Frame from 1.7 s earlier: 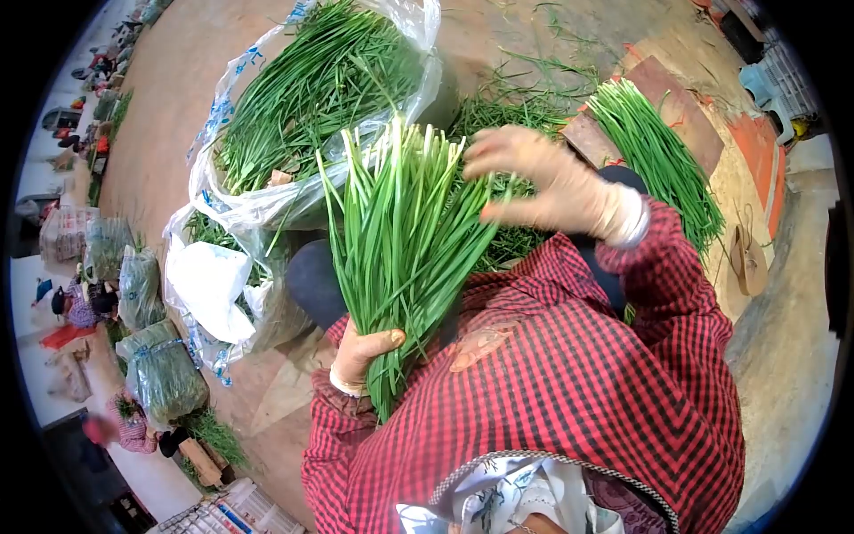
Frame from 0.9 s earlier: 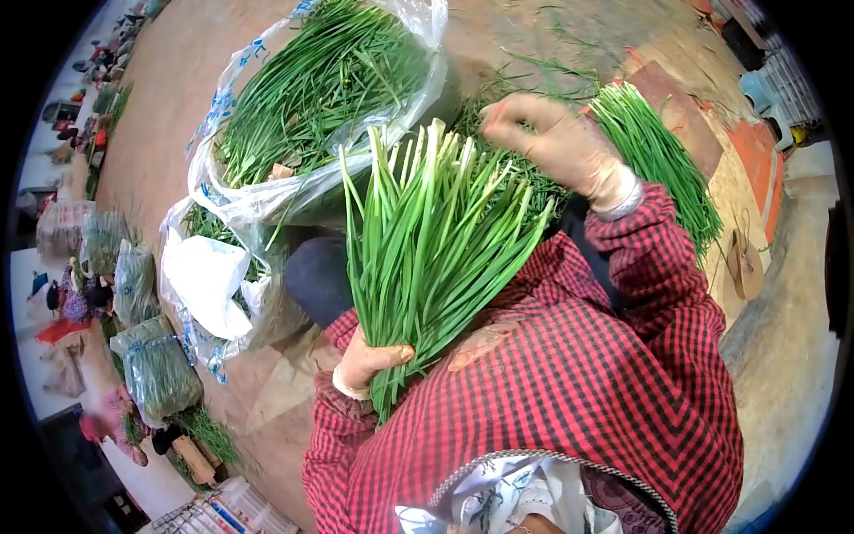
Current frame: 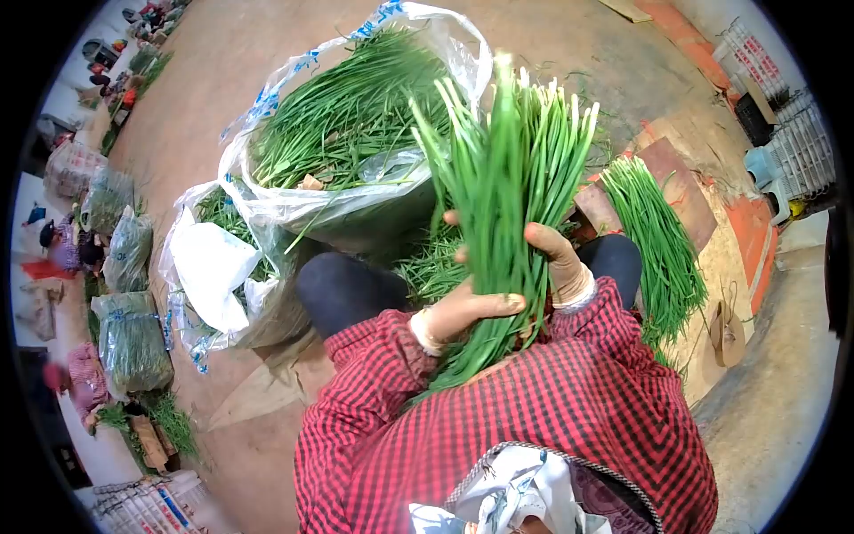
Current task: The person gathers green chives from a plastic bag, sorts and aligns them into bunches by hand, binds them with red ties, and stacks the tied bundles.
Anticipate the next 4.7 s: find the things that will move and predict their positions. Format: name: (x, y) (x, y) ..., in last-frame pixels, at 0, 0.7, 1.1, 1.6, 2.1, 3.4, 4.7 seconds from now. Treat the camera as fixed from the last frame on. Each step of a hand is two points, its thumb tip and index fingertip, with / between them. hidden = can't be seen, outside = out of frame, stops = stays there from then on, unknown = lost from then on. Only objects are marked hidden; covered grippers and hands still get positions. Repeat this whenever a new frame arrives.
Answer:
handful of trimmed green chives: (507, 220) (474, 253) (456, 270) (468, 292) (458, 285) (440, 252) (526, 173)
left hand: (517, 301)/(530, 277) (405, 225)/(431, 197) (381, 225)/(431, 169) (402, 214)/(438, 171) (407, 222)/(432, 178) (356, 164)/(357, 142) (546, 207)/(492, 94)
right hand: (548, 221)/(467, 205) (507, 267)/(483, 225) (476, 272)/(458, 274) (428, 228)/(433, 206) (443, 217)/(443, 212) (412, 169)/(417, 165) (478, 249)/(532, 125)

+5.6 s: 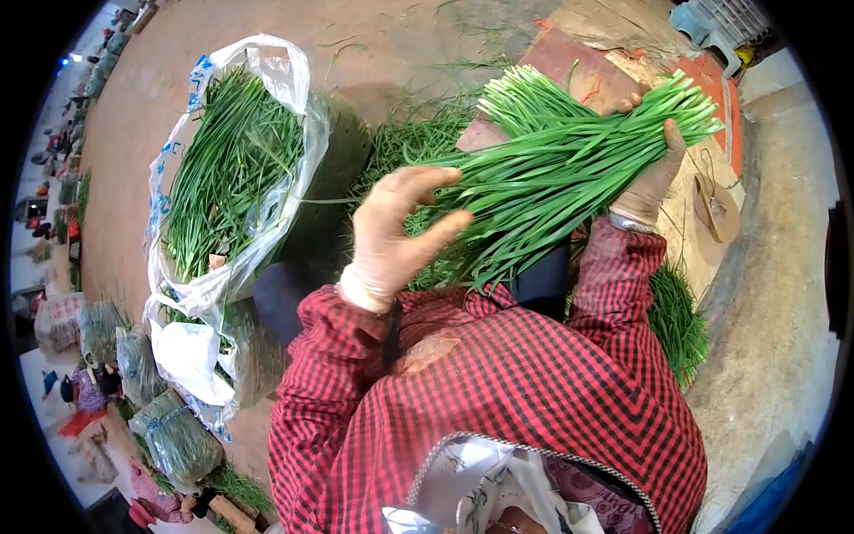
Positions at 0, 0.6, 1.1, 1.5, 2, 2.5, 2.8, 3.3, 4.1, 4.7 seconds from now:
handful of trimmed green chives: (567, 174) (583, 202) (666, 211) (659, 221) (644, 225) (639, 221) (628, 227) (648, 234) (558, 123) hidden
left hand: (452, 211)/(445, 177) (419, 242)/(416, 231) (419, 208)/(419, 200) (526, 225)/(527, 207) (543, 242)/(546, 231) (460, 233)/(462, 222) (510, 263)/(497, 255) (446, 241)/(437, 239) (527, 144)/(515, 136) (521, 159)/(517, 152)
right hand: (668, 126)/(642, 90) (701, 158)/(666, 102) (810, 221)/(789, 132) (793, 244)/(777, 140) (770, 224)/(745, 133) (768, 218)/(744, 122) (756, 212)/(725, 115) (784, 227)/(763, 133) (520, 102)/(551, 65) (570, 64)/(566, 74)

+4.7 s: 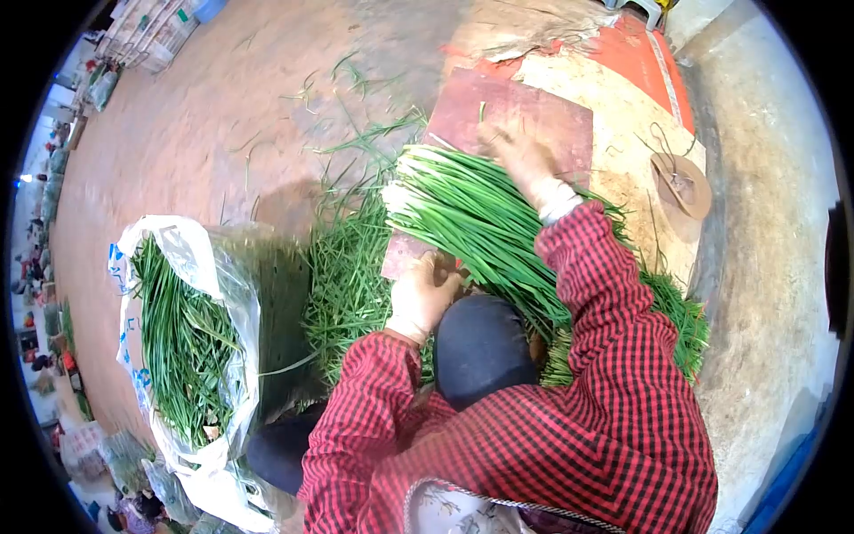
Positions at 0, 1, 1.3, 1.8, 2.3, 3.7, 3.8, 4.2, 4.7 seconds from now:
large bundle of green chives: (491, 224) (491, 224) (491, 224) (491, 224) (491, 224) (505, 225) (503, 231) (503, 246) (501, 243)
red tie: hidden (457, 268) (457, 265) (528, 128) (512, 131) (444, 231) (446, 245) stops
single chive leaf: hidden (553, 105) (533, 123) (626, 40) hidden hidden hidden hidden hidden
right hand: (480, 134)/(481, 138) (458, 54)/(464, 61) (553, 94)/(548, 96) (634, 47)/(609, 32) (514, 140)/(525, 141) (449, 201)/(449, 195) (448, 202)/(446, 194) (448, 231)/(441, 224) (445, 235)/(441, 229)

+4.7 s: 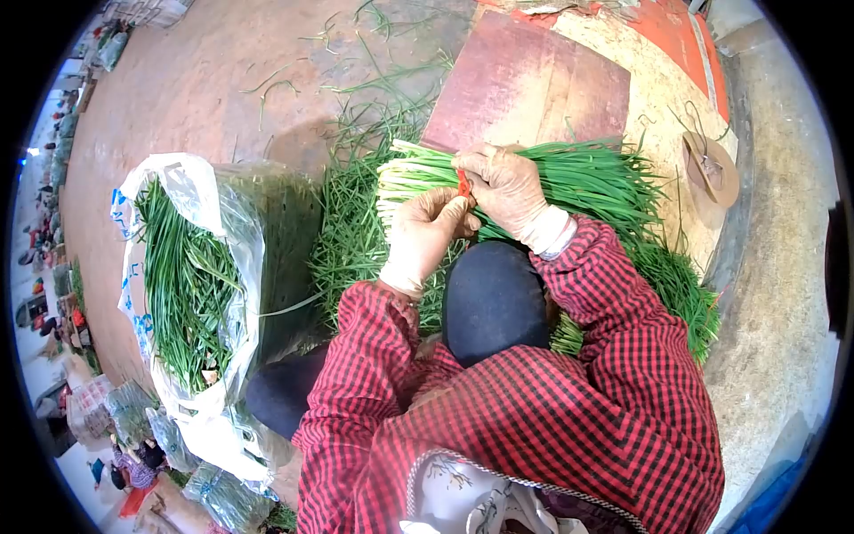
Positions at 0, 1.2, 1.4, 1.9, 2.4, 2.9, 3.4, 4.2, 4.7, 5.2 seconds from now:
large bundle of green chives: (523, 190) (610, 140) (592, 148) (605, 159) (592, 162) (590, 163) (589, 161) (522, 79) (564, 39) (567, 128)
red tie: (463, 186) (502, 165) (508, 178) (498, 183) (489, 187) (488, 186) (490, 186) (457, 160) (428, 138) (460, 173)
left hand: (464, 200)/(471, 200) (443, 146)/(441, 127) (457, 188)/(445, 154) (489, 214)/(499, 148) (490, 225)/(482, 148) (489, 220)/(482, 148) (491, 218)/(487, 148) (497, 196)/(477, 146) (474, 166)/(445, 117) (473, 227)/(438, 147)
right hand: (463, 176)/(459, 169) (513, 153)/(508, 147) (525, 169)/(514, 174) (489, 178)/(491, 171) (615, 144)/(602, 138) (638, 146)/(638, 152) (631, 106)/(637, 100) (475, 215)/(494, 136) (467, 205)/(473, 180) (477, 185)/(466, 190)

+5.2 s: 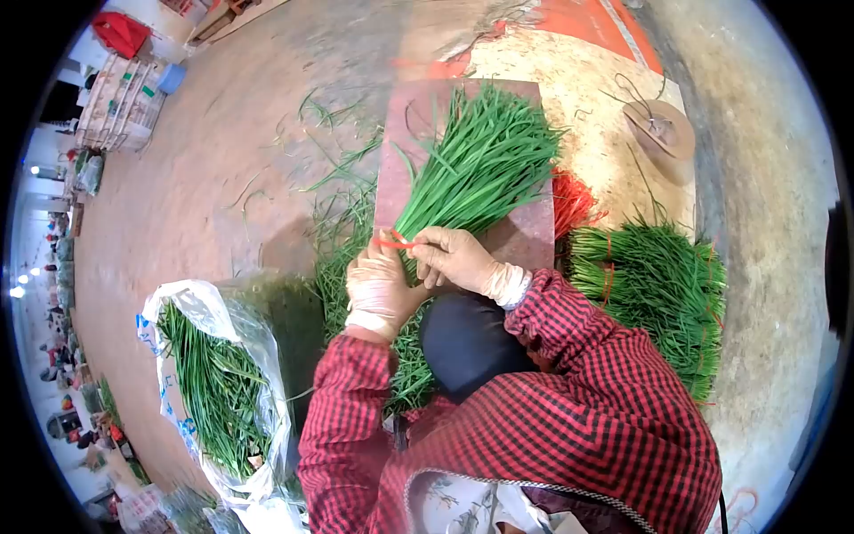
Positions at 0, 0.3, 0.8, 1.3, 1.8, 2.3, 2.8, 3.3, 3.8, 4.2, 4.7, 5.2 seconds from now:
large bundle of green chives: (460, 180) (470, 184) (455, 185) (519, 287) (652, 346) (613, 480) (626, 446) hidden hidden hidden hidden hidden
red tie: (403, 246) (427, 256) (446, 292) (475, 346) (661, 334) (640, 503) (657, 454) hidden hidden hidden hidden hidden
red tie: hidden hidden hidden hidden hidden hidden hidden hidden hidden (562, 220) (572, 254) (553, 240)
left hand: (431, 285)/(381, 229) (447, 274)/(395, 207) (399, 254)/(395, 231) (437, 333)/(449, 323) (448, 326)/(482, 302) (438, 261)/(452, 251) (464, 293)/(473, 274) (367, 322)/(378, 303) (359, 331)/(369, 326) (443, 228)/(438, 216) (563, 256)/(565, 245) (554, 230)/(559, 239)
right hand: (417, 252)/(411, 258) (453, 256)/(453, 270) (423, 274)/(393, 225) (531, 351)/(532, 328) (640, 368)/(661, 320) (646, 486)/(644, 490) (646, 442)/(644, 455) (637, 336)/(637, 323) (544, 218)/(550, 212) (567, 214)/(561, 218) (579, 256)/(575, 253) (541, 240)/(536, 237)

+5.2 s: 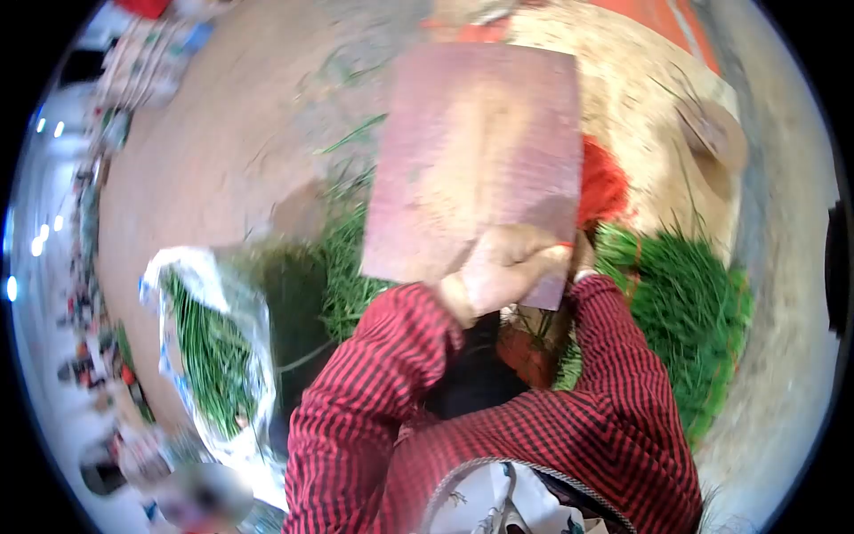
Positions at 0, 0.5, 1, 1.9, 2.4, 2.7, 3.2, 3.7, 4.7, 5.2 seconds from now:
red tie: (567, 246) (479, 225) (471, 232) stops
handful of untrimmed green chives: hidden hidden (174, 311) (184, 291) (160, 342) (165, 343) (160, 443) (187, 483) (358, 344) (352, 387)
left hand: (553, 251)/(560, 261) (421, 253)/(407, 229) (206, 325)/(173, 330) (193, 308)/(187, 307) (176, 352)/(165, 345) (186, 353)/(171, 342) (188, 425)/(160, 423) (187, 476)/(181, 461) (341, 342)/(356, 341) (345, 359)/(362, 352)
right hand: (558, 239)/(555, 233) (575, 262)/(571, 249) (286, 340)/(280, 332) (200, 345)/(202, 344) (162, 299)/(170, 298) (138, 310)/(149, 317) (195, 485)/(179, 466) (197, 471)/(148, 451) (364, 353)/(366, 309) (339, 400)/(354, 369)

